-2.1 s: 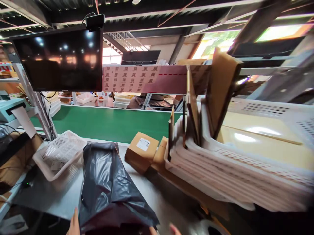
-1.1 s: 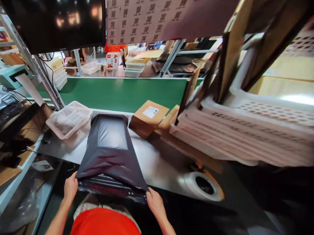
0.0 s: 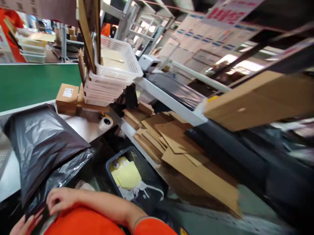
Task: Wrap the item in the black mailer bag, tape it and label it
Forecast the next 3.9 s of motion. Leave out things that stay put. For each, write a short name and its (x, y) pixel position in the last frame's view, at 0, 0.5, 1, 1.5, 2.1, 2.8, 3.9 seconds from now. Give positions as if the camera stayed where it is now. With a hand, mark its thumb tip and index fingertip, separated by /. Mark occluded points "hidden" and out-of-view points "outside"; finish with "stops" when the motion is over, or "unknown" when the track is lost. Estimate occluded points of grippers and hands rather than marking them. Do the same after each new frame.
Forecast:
black mailer bag with item: (44, 150) (50, 154) (57, 152) (53, 148) (50, 140) (43, 129) (48, 135)
left hand: (31, 214)/(37, 210) (25, 223)/(27, 212) (10, 207)/(26, 174) (26, 201)/(44, 176) (27, 177)/(30, 170) outside/(4, 180) (28, 153)/(30, 161)

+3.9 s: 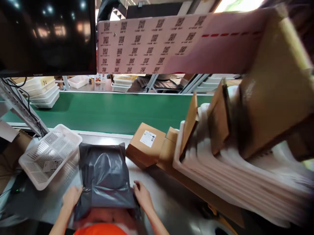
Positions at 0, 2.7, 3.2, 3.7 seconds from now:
black mailer bag with item: (104, 180) hidden (101, 197) (108, 212)
yellow tape dispenser with tape roll: (216, 227) (216, 227) outside (157, 214)

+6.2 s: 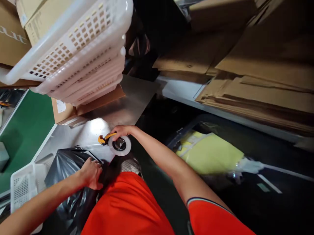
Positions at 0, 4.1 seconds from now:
black mailer bag with item: (71, 183) (63, 155)
yellow tape dispenser with tape roll: (118, 144) (107, 156)
left hand: (103, 187)/(100, 173) (83, 166)/(81, 158)
right hand: (114, 141)/(108, 138) (104, 150)/(101, 146)

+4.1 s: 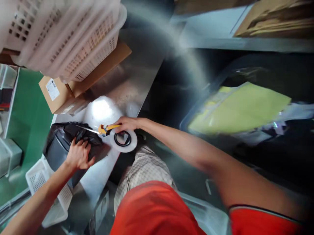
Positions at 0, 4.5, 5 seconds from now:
black mailer bag with item: (68, 149) hidden (58, 140)
yellow tape dispenser with tape roll: (121, 138) (96, 167) (50, 153)
right hand: (115, 133)/(110, 129) (106, 171)/(90, 167) (49, 157)/(52, 151)

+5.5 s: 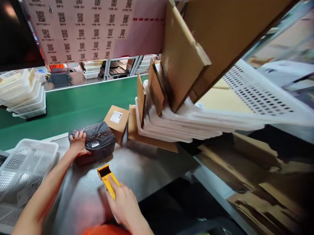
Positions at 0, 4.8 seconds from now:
black mailer bag with item: (94, 142) (98, 162)
left hand: (91, 152)/(86, 133) (94, 142)/(98, 142)

